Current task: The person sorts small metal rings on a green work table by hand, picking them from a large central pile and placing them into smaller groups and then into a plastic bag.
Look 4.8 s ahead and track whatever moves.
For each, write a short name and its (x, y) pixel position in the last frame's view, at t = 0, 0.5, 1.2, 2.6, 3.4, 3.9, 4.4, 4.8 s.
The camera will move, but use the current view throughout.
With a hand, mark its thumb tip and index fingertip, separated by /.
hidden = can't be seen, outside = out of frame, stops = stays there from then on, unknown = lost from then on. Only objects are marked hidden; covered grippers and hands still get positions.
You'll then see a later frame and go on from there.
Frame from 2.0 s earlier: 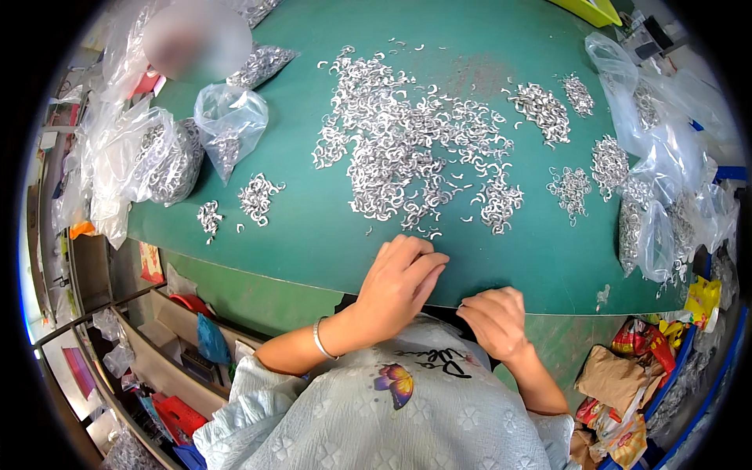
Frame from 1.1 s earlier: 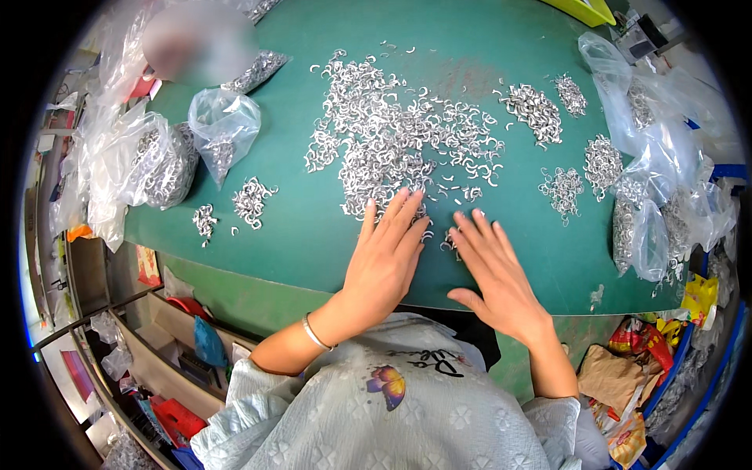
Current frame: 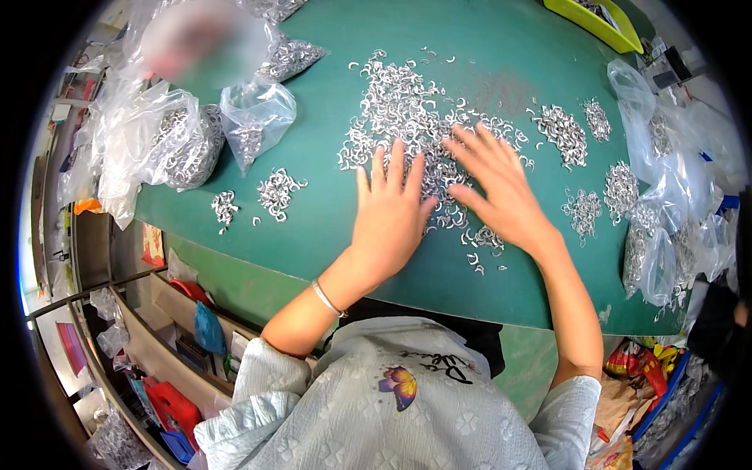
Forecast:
large pile of silver metal rings: (425, 150) (430, 153) (431, 172) (426, 172) stops
left hand: (423, 203)/(423, 160) (424, 222)/(428, 183) (404, 174)/(402, 136) (410, 265)/(427, 230) (414, 259)/(435, 234) (418, 265)/(429, 243) (445, 278)/(459, 256) (447, 275)/(460, 254)
right hand: (450, 197)/(450, 151) (464, 209)/(461, 170) (435, 179)/(418, 140) (469, 281)/(457, 225) (495, 233)/(491, 193) (486, 278)/(483, 245) (475, 310)/(476, 281) (485, 296)/(487, 275)

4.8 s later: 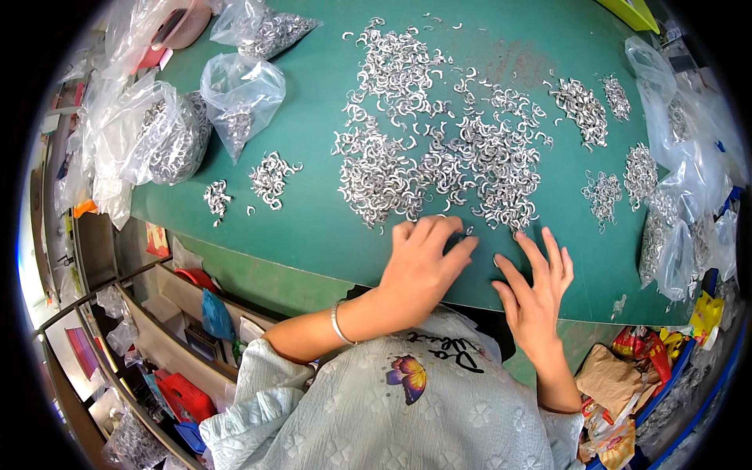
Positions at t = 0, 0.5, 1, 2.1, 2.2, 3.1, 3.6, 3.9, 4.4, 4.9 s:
left hand: (459, 260)/(473, 239) (444, 246)/(455, 227) (467, 270)/(483, 254) (502, 245)/(513, 231) (500, 239)/(509, 228) (498, 241)/(514, 223) (495, 243)/(499, 222) (486, 237)/(493, 210) (492, 193)/(505, 172) (460, 217)/(473, 205)
right hand: (499, 282)/(502, 261) (506, 275)/(514, 267) (532, 265)/(547, 253) (540, 257)/(549, 253) (540, 256)/(548, 253) (541, 255)/(557, 251) (541, 243)/(542, 239) (517, 231)/(525, 229) (579, 212)/(574, 195) (523, 239)/(526, 228)

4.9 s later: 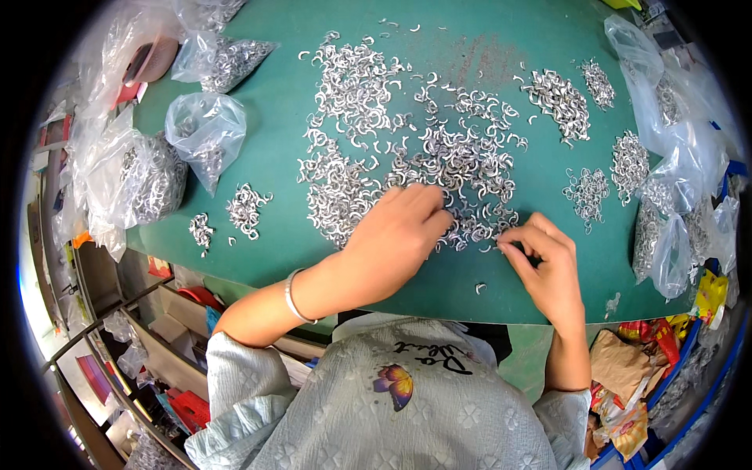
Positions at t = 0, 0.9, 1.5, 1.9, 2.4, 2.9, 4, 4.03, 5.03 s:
left hand: (434, 232)/(446, 219) (454, 229)/(471, 213) (433, 216)/(449, 194) (429, 226)/(452, 208) (412, 225)/(433, 208) (414, 253)/(440, 235) (438, 241)/(455, 218) (438, 241)/(455, 217) (431, 230)/(446, 206)
right hand: (504, 248)/(506, 236) (517, 232)/(520, 219) (523, 241)/(523, 236) (537, 198)/(525, 183) (497, 245)/(486, 215) (501, 238)/(490, 210) (492, 187)/(501, 167) (489, 184)/(498, 166) (486, 183)/(495, 173)

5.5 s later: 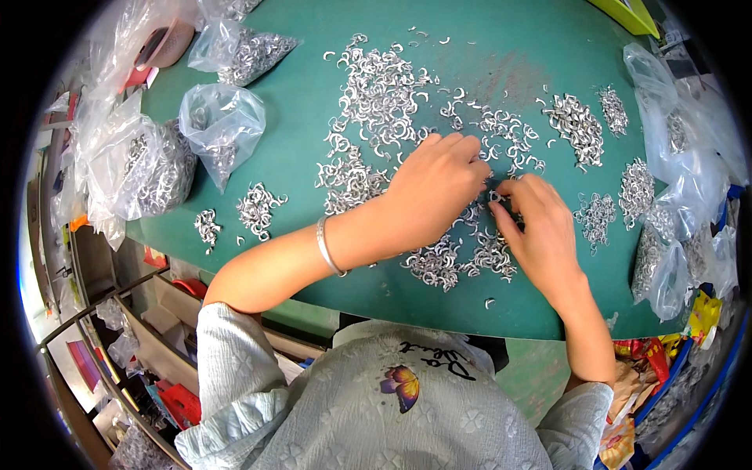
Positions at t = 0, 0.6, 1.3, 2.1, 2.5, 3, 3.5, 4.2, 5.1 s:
small handful of metal rings: hidden hidden hidden hidden hidden hidden (422, 234) (417, 218) (421, 218)
left hand: (473, 190)/(479, 176) (463, 170)/(460, 165) (442, 175)/(440, 175) (424, 168)/(429, 150) (418, 156)/(423, 136) (418, 158)/(447, 170) (437, 196)/(462, 204) (430, 198)/(458, 202) (433, 189)/(464, 195)
right hand: (498, 206)/(504, 193) (652, 319)/(652, 320) (589, 259)/(592, 250) (532, 167)/(521, 157) (470, 156)/(471, 144) (429, 199)/(425, 185) (431, 151)/(433, 130) (437, 150)/(441, 134) (441, 158)/(438, 135)

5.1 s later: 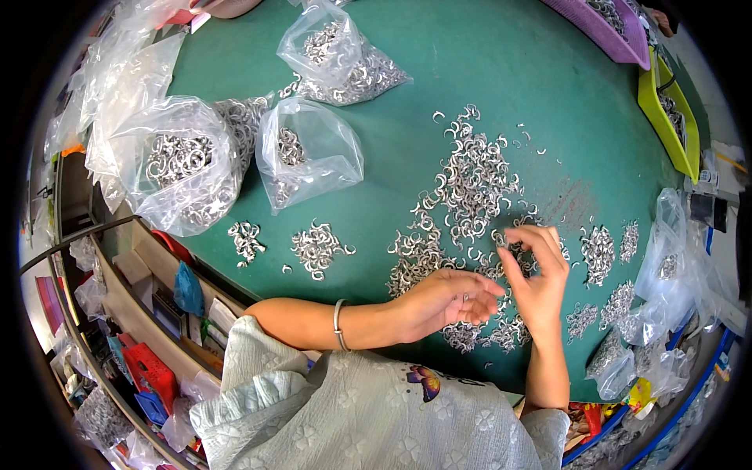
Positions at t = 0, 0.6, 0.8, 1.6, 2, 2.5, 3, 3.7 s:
large pile of silver metal rings: (470, 233) (469, 233) (470, 234) (469, 235) (468, 244) (469, 241) (467, 247) (468, 253)
small handful of metal rings: (465, 300) hidden hidden (459, 336) (459, 331) (458, 325) (457, 327) hidden
left hand: (484, 282)/(502, 291) (481, 317)/(506, 316) (481, 327)/(506, 327) (472, 341)/(500, 350) (467, 343)/(493, 352) (467, 329)/(487, 335) stops
right hand: (497, 256)/(503, 240) (485, 272)/(481, 246) (483, 251)/(477, 220) (462, 230)/(455, 187) (493, 267)/(488, 248) (479, 219)/(481, 207) (476, 265)/(469, 233) (502, 239)/(500, 228)

